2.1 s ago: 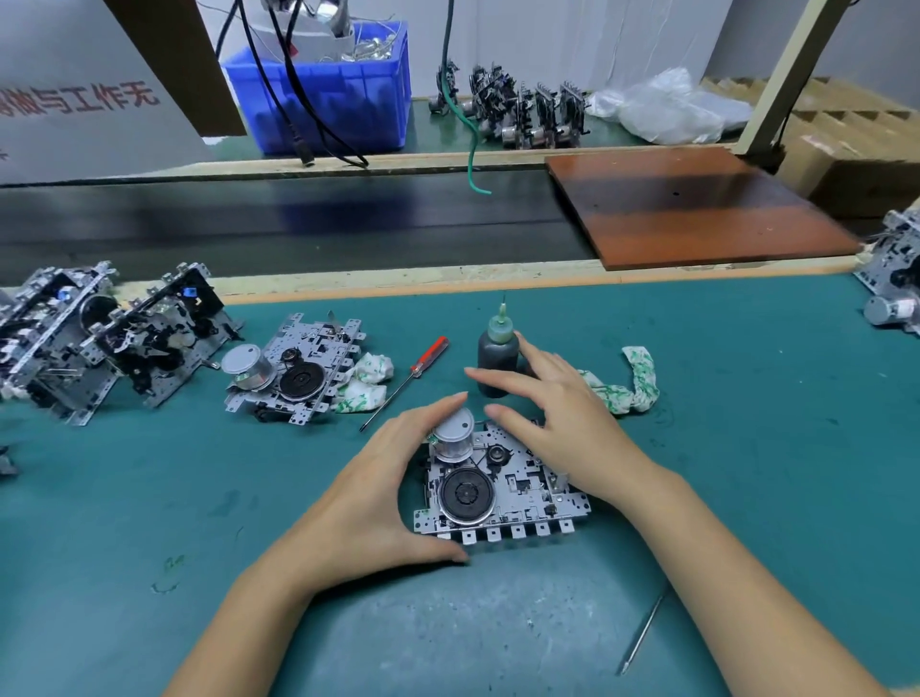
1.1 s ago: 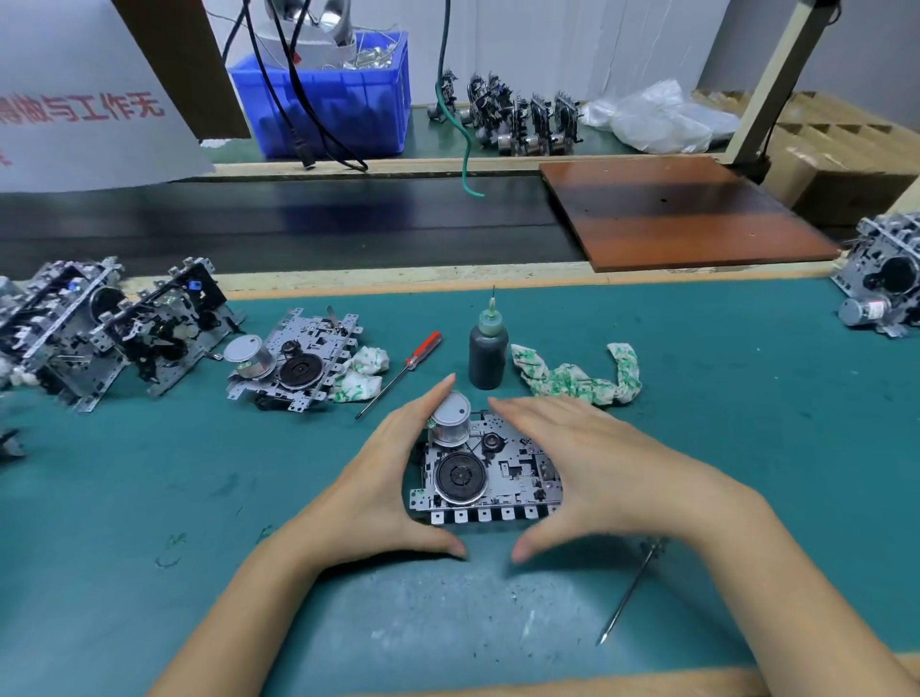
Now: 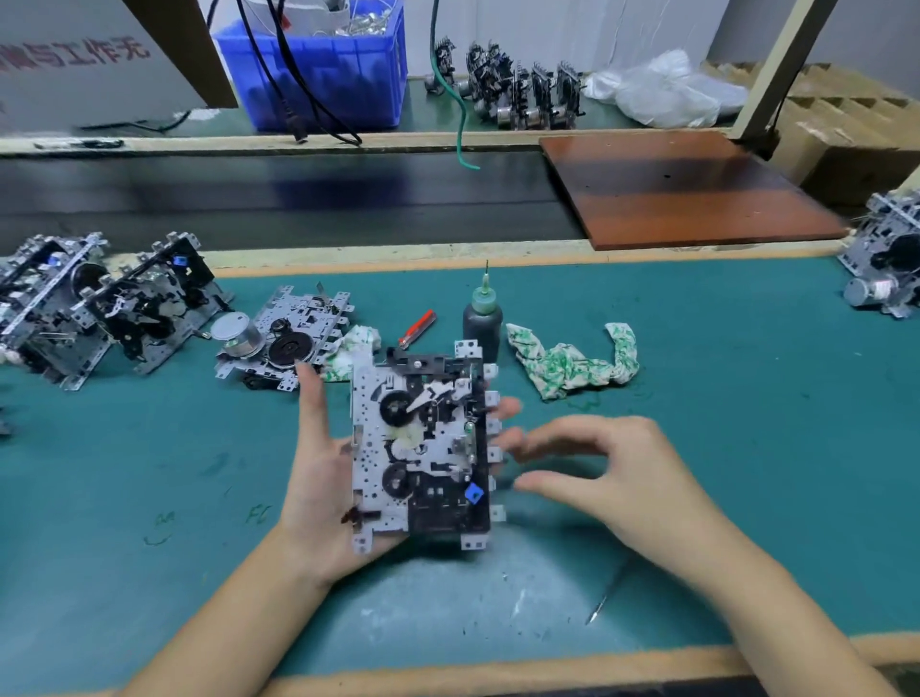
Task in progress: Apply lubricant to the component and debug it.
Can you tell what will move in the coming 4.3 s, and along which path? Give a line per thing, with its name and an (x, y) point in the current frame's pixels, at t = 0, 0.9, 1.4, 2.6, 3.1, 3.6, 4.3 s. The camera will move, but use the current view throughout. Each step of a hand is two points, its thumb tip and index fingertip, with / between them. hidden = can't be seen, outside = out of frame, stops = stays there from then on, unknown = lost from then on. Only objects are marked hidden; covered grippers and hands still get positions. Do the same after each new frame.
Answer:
metal cassette mechanism with motor: (425, 447) (447, 471) (452, 471) (459, 472) (466, 464) (468, 471) (495, 481)
green-handled screwdriver: (615, 582) (554, 470) (570, 510) (583, 516) (605, 504) (610, 477) (614, 447)
left hand: (339, 354)/(497, 399) (407, 398)/(497, 427) (410, 399)/(503, 433) (417, 401)/(498, 432) (411, 398)/(506, 428) (435, 412)/(511, 429) (440, 468)/(397, 487)
right hand: (505, 492)/(508, 462) (505, 442)/(522, 473) (495, 465)/(534, 525) (488, 470)/(571, 525) (537, 421)/(562, 482) (571, 396)/(554, 432) (526, 537)/(592, 510)

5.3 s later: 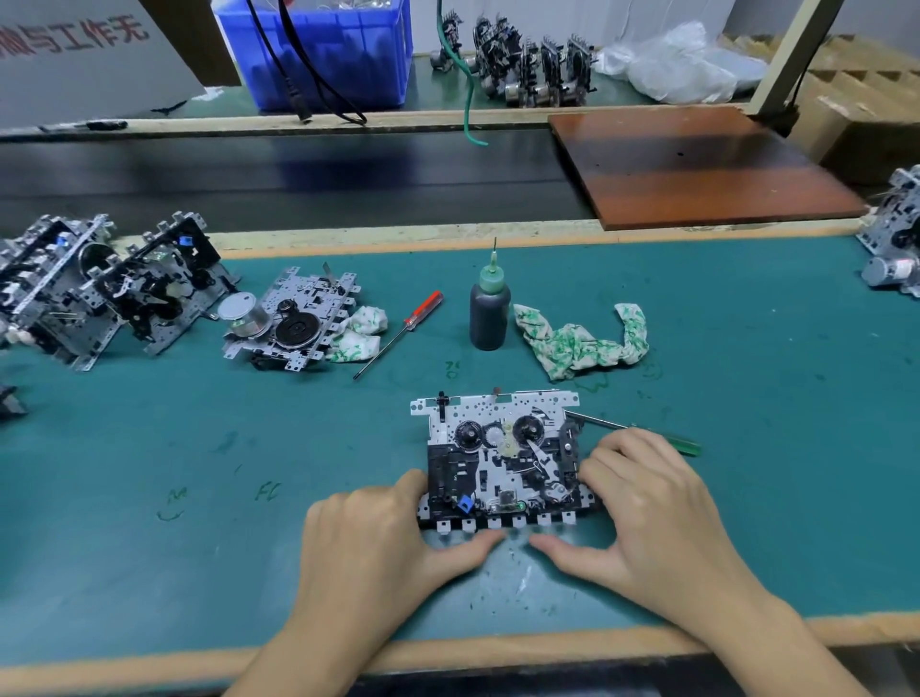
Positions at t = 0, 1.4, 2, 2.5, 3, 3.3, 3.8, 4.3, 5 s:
metal cassette mechanism with motor: (503, 460) (508, 475) (507, 472) (507, 470) (508, 477) (484, 476) (488, 477) (490, 472) (497, 473)
left hand: (503, 539)/(412, 531) (485, 563)/(395, 557) (473, 529)/(397, 542) (481, 517)/(397, 543) (485, 523)/(393, 541) (425, 422)/(374, 495) (450, 418)/(438, 420) (517, 439)/(524, 444) (513, 438)/(517, 442)
right hand: (534, 520)/(598, 499) (532, 532)/(608, 512) (539, 536)/(605, 511) (544, 523)/(610, 513) (553, 507)/(625, 528) (554, 442)/(580, 533) (539, 518)/(532, 423) (502, 503)/(509, 441) (506, 501)/(518, 451)

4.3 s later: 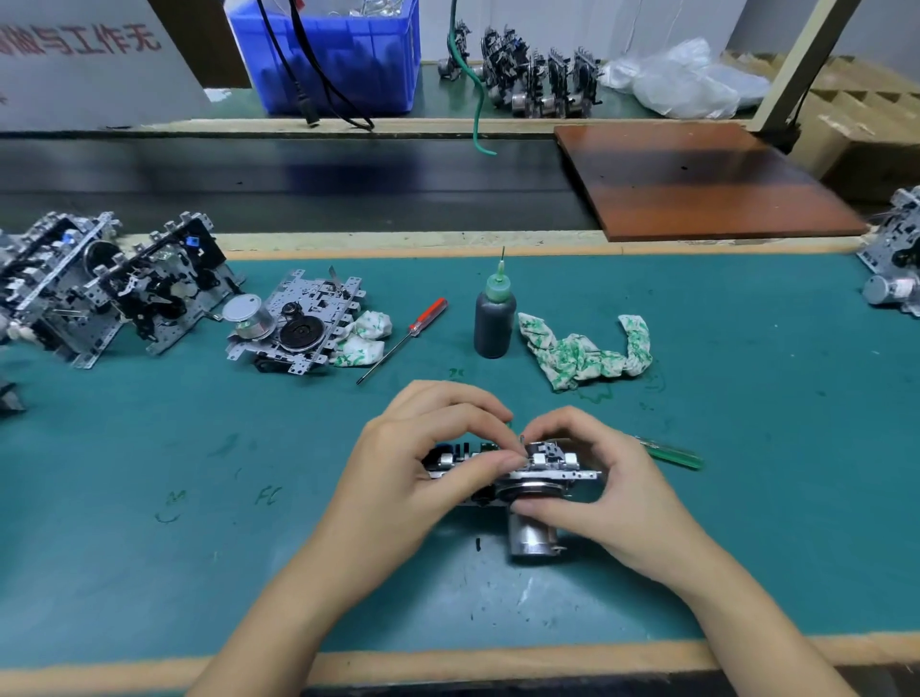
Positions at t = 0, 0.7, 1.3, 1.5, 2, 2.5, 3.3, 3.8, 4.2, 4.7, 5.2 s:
metal cassette mechanism with motor: (496, 483) (504, 482) (508, 483) (505, 484) (503, 482) (508, 477) (509, 483) (546, 484) (657, 439) (837, 289) (881, 244)
left hand: (524, 450)/(531, 455) (519, 448)/(523, 453) (518, 450)/(526, 452) (521, 450)/(529, 452) (520, 448)/(526, 454) (522, 445)/(533, 454) (519, 451)/(529, 459) (523, 401)/(555, 428) (638, 359)/(630, 384) (826, 304)/(847, 214) (825, 288)/(834, 279)
right hand: (506, 514)/(515, 452) (510, 512)/(524, 462) (564, 467)/(564, 442) (565, 467)/(563, 444) (527, 505)/(519, 454) (524, 509)/(515, 446) (619, 480)/(561, 464) (533, 463)/(598, 452) (649, 406)/(713, 435) (841, 243)/(880, 277) (904, 202)/(915, 230)

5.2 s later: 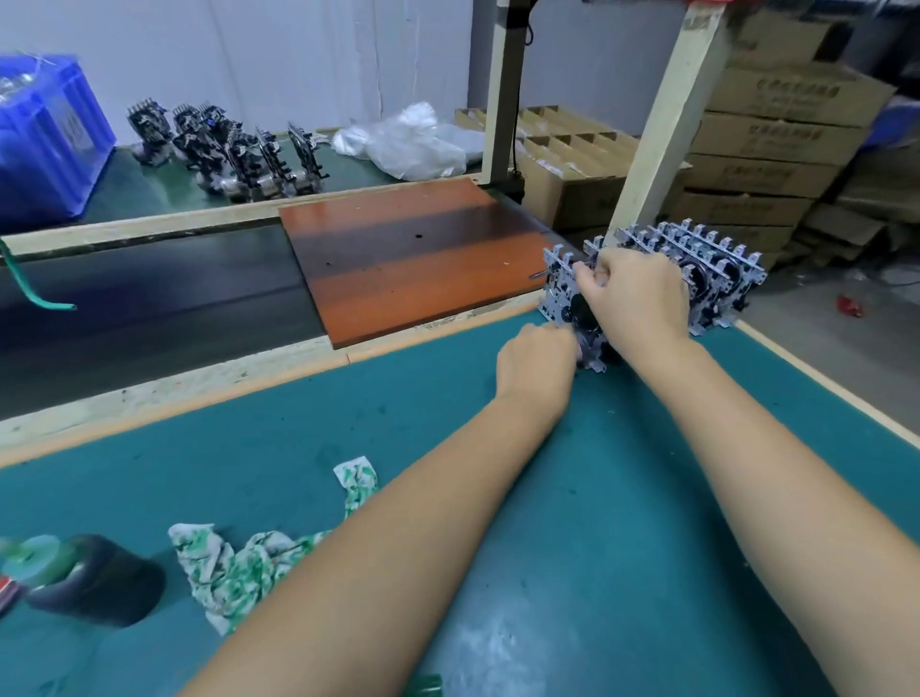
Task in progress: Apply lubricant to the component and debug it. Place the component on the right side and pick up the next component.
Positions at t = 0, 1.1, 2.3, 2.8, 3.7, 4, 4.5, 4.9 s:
metal cassette mechanism with motor: (578, 305) hidden hidden (523, 362) stops

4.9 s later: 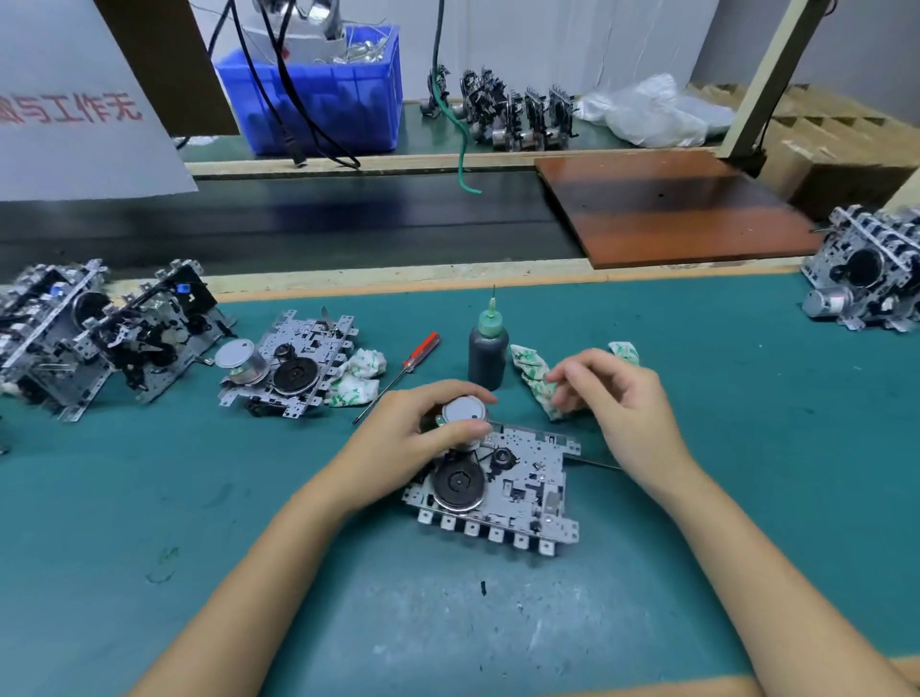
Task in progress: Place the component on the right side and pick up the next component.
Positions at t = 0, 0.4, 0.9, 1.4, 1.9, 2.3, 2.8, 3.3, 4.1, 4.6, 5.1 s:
metal cassette mechanism with motor: (496, 481) (498, 472) (486, 466) (492, 433) (461, 442) (466, 450) (466, 450) (466, 451) (471, 454) stops
green-handled screwdriver: (607, 466) (607, 466) (607, 466) (607, 466) (601, 458) (597, 454) (584, 471) (586, 491) (600, 506) (622, 510) (623, 507)
left hand: (499, 425)/(498, 406) (483, 412)/(481, 405) (473, 410)/(469, 402) (405, 364)/(516, 415) (427, 384)/(513, 396) (431, 387)/(513, 412) (413, 381)/(504, 419) (429, 389)/(512, 417) (431, 380)/(474, 414) (431, 386)/(473, 414) (416, 381)/(511, 414)
right hand: (562, 366)/(547, 387) (538, 395)/(529, 407) (502, 530)/(478, 394) (508, 482)/(449, 479) (510, 477)/(518, 482) (581, 467)/(596, 463) (526, 435)/(541, 487) (509, 457)/(529, 511) (509, 456)/(556, 520) (506, 453)/(578, 500) (511, 440)/(574, 503)

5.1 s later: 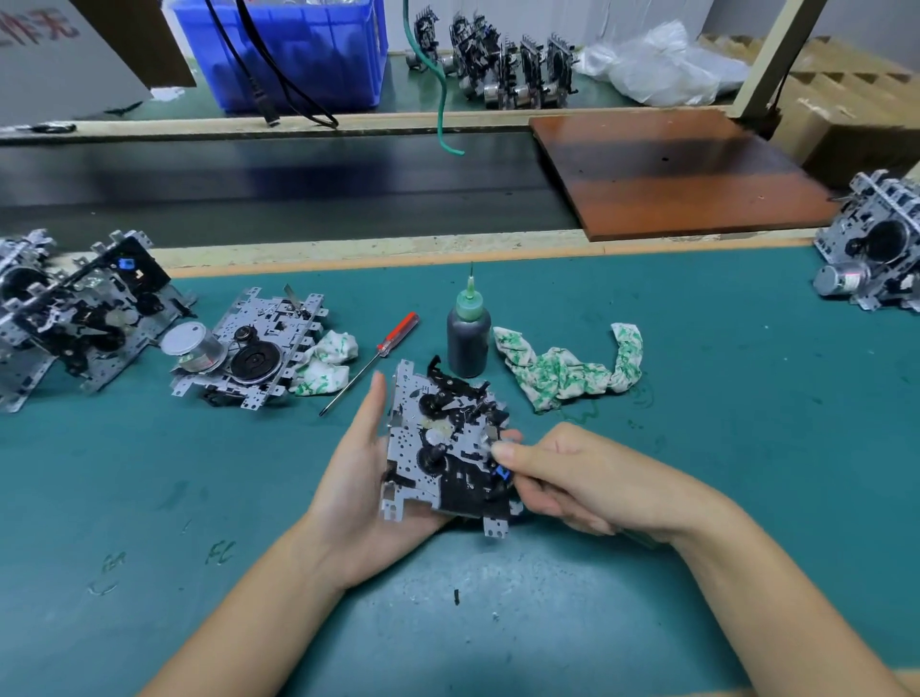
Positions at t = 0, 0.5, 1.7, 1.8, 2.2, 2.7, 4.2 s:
metal cassette mechanism with motor: (450, 446) (441, 446) (436, 449) (437, 450) (437, 449) (436, 449) (431, 486)
green-handled screwdriver: (611, 517) hidden (563, 443) stops
dark lubricant bottle with green nozzle: (467, 336) (467, 336) (606, 322) (633, 330) (596, 373) (596, 374) (517, 364)
left hand: (386, 369)/(492, 406) (361, 366)/(483, 410) (391, 379)/(485, 412) (392, 380)/(485, 412) (389, 380)/(484, 409) (391, 379)/(482, 410) (391, 371)/(487, 447)
right hand: (491, 436)/(557, 509) (537, 377)/(540, 433) (592, 321)/(605, 303) (621, 301)/(621, 313) (601, 325)/(594, 365) (588, 330)/(601, 370) (506, 370)/(531, 319)

